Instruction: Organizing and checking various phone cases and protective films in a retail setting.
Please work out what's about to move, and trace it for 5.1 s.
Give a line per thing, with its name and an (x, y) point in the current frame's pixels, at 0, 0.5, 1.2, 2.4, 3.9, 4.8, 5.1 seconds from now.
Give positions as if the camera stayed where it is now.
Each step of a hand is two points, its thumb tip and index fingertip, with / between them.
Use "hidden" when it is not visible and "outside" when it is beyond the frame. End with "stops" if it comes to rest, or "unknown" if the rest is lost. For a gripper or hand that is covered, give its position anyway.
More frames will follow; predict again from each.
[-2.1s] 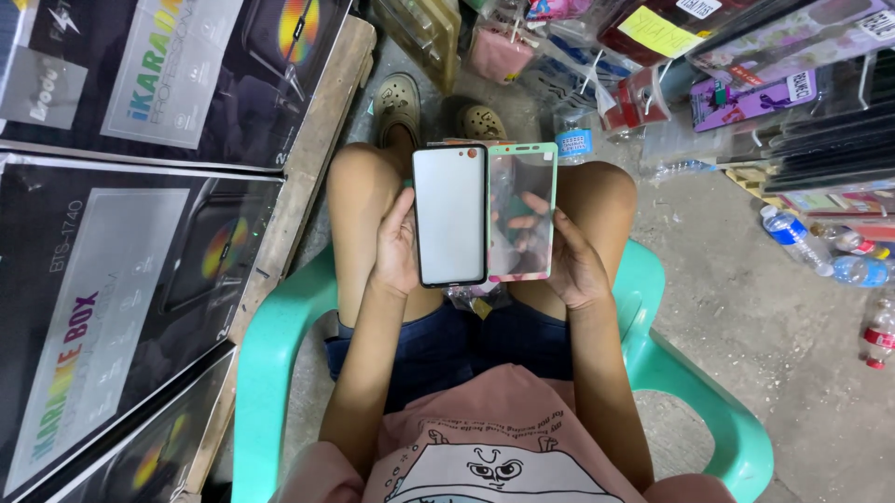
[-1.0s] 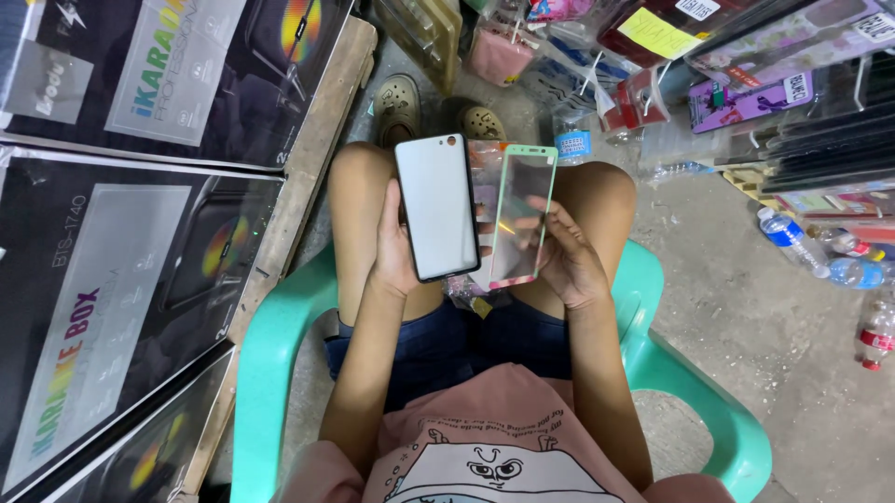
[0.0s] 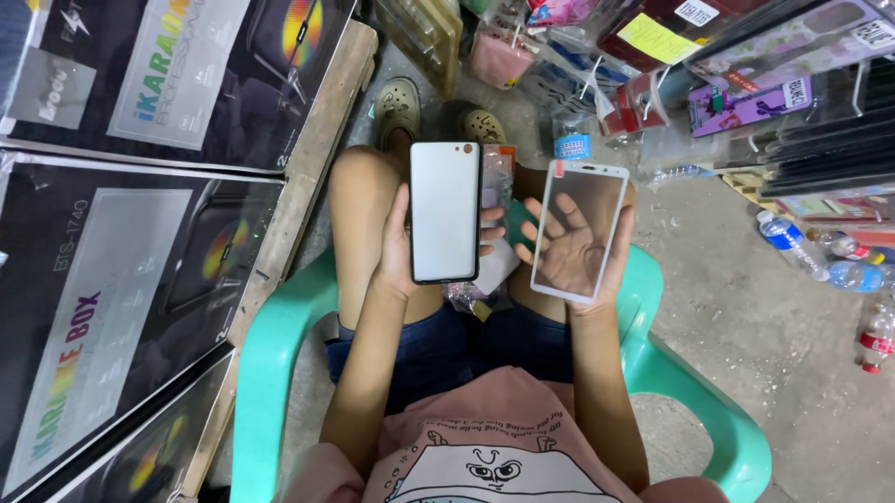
green dinosaur phone case: (445, 211) (448, 209) (448, 211) (448, 199) (433, 203) stops
green-bordered glass screen protector: (579, 232) (570, 217) (568, 217) (568, 217) hidden (429, 203) (431, 205)
left hand: (400, 183)/(481, 185) (403, 180)/(481, 182) (403, 183)/(481, 185) (429, 203)/(447, 186) (422, 220)/(452, 187) (390, 191)/(451, 182) (395, 192)/(455, 183)
right hand: (630, 213)/(563, 201) (618, 211)/(569, 177) (610, 211)/(545, 186) (609, 218)/(544, 191) (526, 204)/(491, 204) (432, 242)/(456, 188) (437, 245)/(452, 191)

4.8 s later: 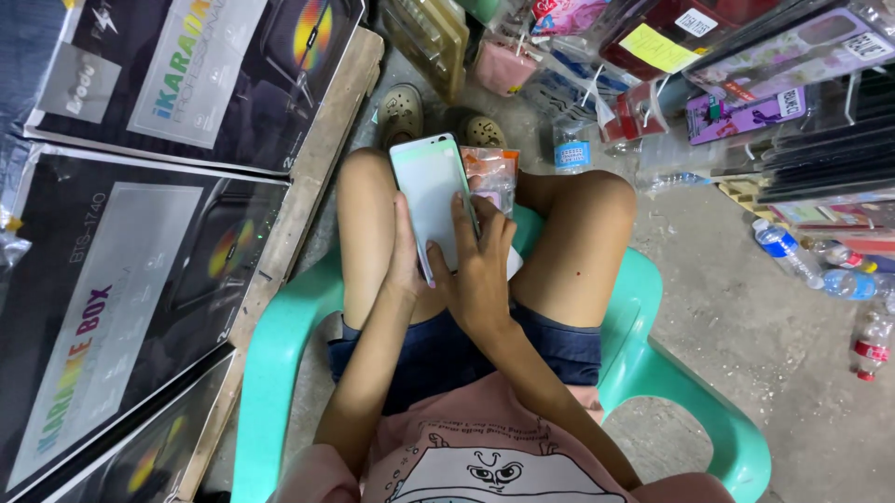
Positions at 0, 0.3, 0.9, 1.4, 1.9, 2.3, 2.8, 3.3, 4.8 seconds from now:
green dinosaur phone case: (432, 207) (434, 209) (440, 212) (439, 209) (439, 208) (417, 207) (415, 208) (417, 194) (449, 205)
green-bordered glass screen protector: (434, 208) (435, 210) (440, 212) (440, 209) (439, 208) (417, 207) (415, 208) (417, 194) (447, 204)
white foam insert: (512, 263) (512, 263) (512, 263) (502, 257) (494, 253) (490, 250) (522, 226) (560, 196) (462, 213)
left hand: (393, 197)/(453, 188) (398, 198)/(457, 188) (390, 195)/(460, 181) (388, 193)/(461, 180) (391, 196)/(463, 188) (367, 197)/(443, 176) (362, 201)/(433, 172) (369, 196)/(429, 162) (397, 202)/(449, 189)
right hand: (435, 246)/(460, 193) (441, 249)/(456, 196) (456, 266)/(468, 198) (438, 275)/(468, 200) (461, 258)/(465, 205) (483, 252)/(508, 220) (504, 270)/(535, 229) (514, 243)/(561, 215) (440, 270)/(471, 215)

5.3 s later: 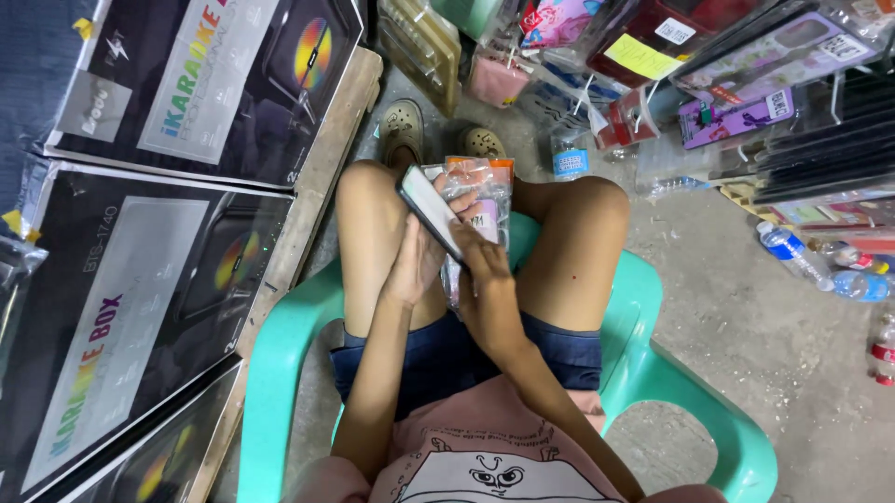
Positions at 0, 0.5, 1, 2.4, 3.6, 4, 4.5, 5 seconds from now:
green dinosaur phone case: (435, 217) (467, 209) (475, 215) (492, 205) (500, 336) (492, 311) (466, 304) (444, 285)
white foam insert: (436, 215) hidden hidden hidden (500, 333) (492, 311) (466, 304) (444, 285)
clear plastic sleeve: (477, 228) (477, 228) (477, 228) (421, 205) (363, 199) (351, 195) (357, 193) (374, 202)
left hand: (412, 209)/(444, 174) (453, 223)/(440, 182) (457, 229)/(444, 188) (408, 230)/(444, 211) (384, 247)/(398, 192) (376, 235)/(397, 194) (380, 240)/(412, 194) (378, 238)/(425, 197)
right hand: (467, 267)/(462, 222) (488, 254)/(495, 236) (500, 256)/(499, 251) (513, 253)/(500, 237) (537, 385)/(539, 359) (521, 384)/(496, 347) (487, 387)/(466, 350) (499, 364)/(481, 343)

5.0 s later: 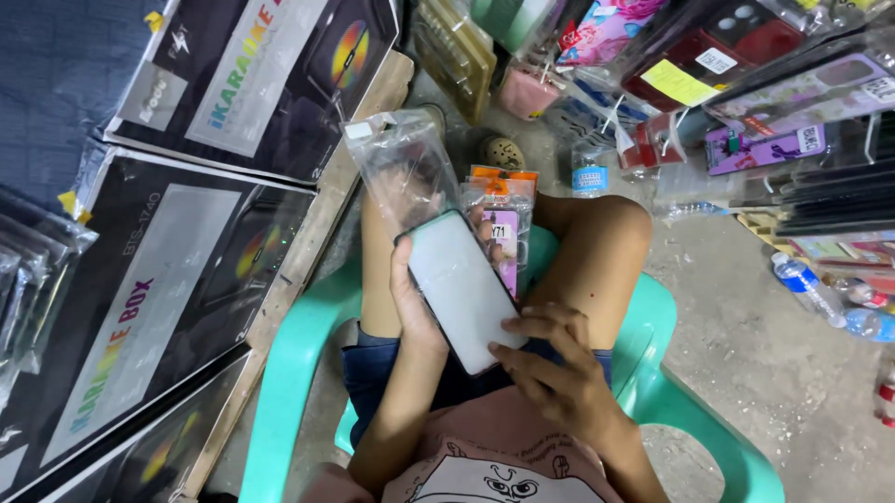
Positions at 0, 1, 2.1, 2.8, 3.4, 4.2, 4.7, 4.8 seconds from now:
green dinosaur phone case: (463, 291) (485, 249) (471, 260) (466, 234) (393, 253) (396, 248) stops
white foam insert: (463, 291) (485, 252) (471, 260) (466, 234) (394, 255) (396, 250) stops
clear plastic sleeve: (415, 207) (479, 228) (469, 248) (462, 232) (387, 246) (393, 240) stops
left hand: (400, 240)/(448, 203) (466, 273)/(525, 251) (432, 251)/(505, 238) (475, 299)/(472, 259) (413, 315)/(376, 262) (397, 344)/(402, 321) (401, 346)/(409, 323) (405, 346)/(411, 324)
right hand: (513, 372)/(497, 351) (524, 314)/(541, 312) (505, 346)/(511, 337) (501, 335)/(502, 324) (442, 332)/(430, 319) (448, 321)/(442, 308) (451, 312)/(444, 301) (452, 311)/(445, 298)

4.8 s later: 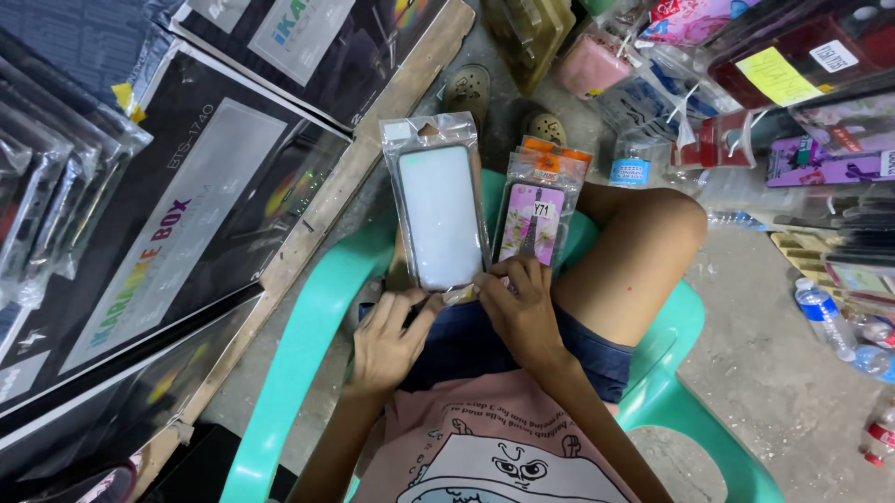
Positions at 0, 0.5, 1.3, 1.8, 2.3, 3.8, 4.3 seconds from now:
left hand: (427, 320)/(439, 299) (429, 317)/(442, 292) (426, 296)/(430, 282) (433, 302)/(434, 280) (425, 294)/(440, 264) (428, 286)/(446, 257) (430, 288)/(447, 258)
right hand: (482, 293)/(478, 278) (482, 287)/(486, 273) (478, 276)/(479, 265) (478, 269)/(479, 258) (480, 269)/(479, 256) (481, 291)/(459, 257) (479, 289)/(461, 241)

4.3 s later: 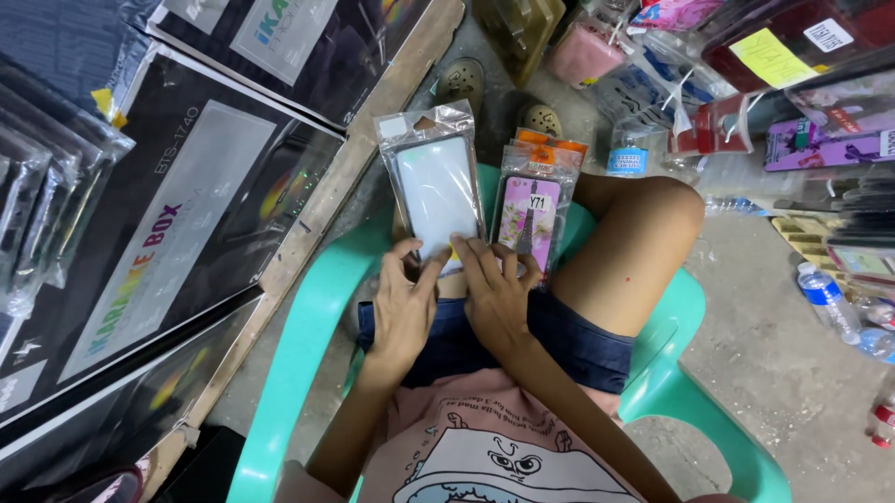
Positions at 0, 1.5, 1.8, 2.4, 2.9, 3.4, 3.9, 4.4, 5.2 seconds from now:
green dinosaur phone case: (441, 203) (625, 336) (594, 303) (463, 251) (482, 215) (486, 189) (190, 84) hidden hidden
clear plastic sleeve: (436, 190) (643, 328) (599, 286) (461, 245) (479, 211) (483, 185) (188, 73) hidden hidden
packaged purple Eiffel Tower phone case: (529, 215) hidden hidden hidden hidden hidden hidden (521, 226) (504, 219)
left hand: (428, 285)/(444, 254) (578, 426)/(588, 354) (517, 348)/(525, 328) (419, 299)/(427, 271) (433, 234)/(429, 211) (436, 210)/(433, 185) (457, 285)/(439, 259) (520, 264)/(488, 226) (486, 217)/(494, 205)
right hand: (477, 285)/(457, 237) (595, 391)/(611, 366) (615, 361)/(620, 328) (501, 278)/(498, 244) (524, 245)/(523, 227) (537, 216)/(525, 199) (565, 227)/(569, 207) (527, 268)/(555, 239) (523, 272)/(567, 224)

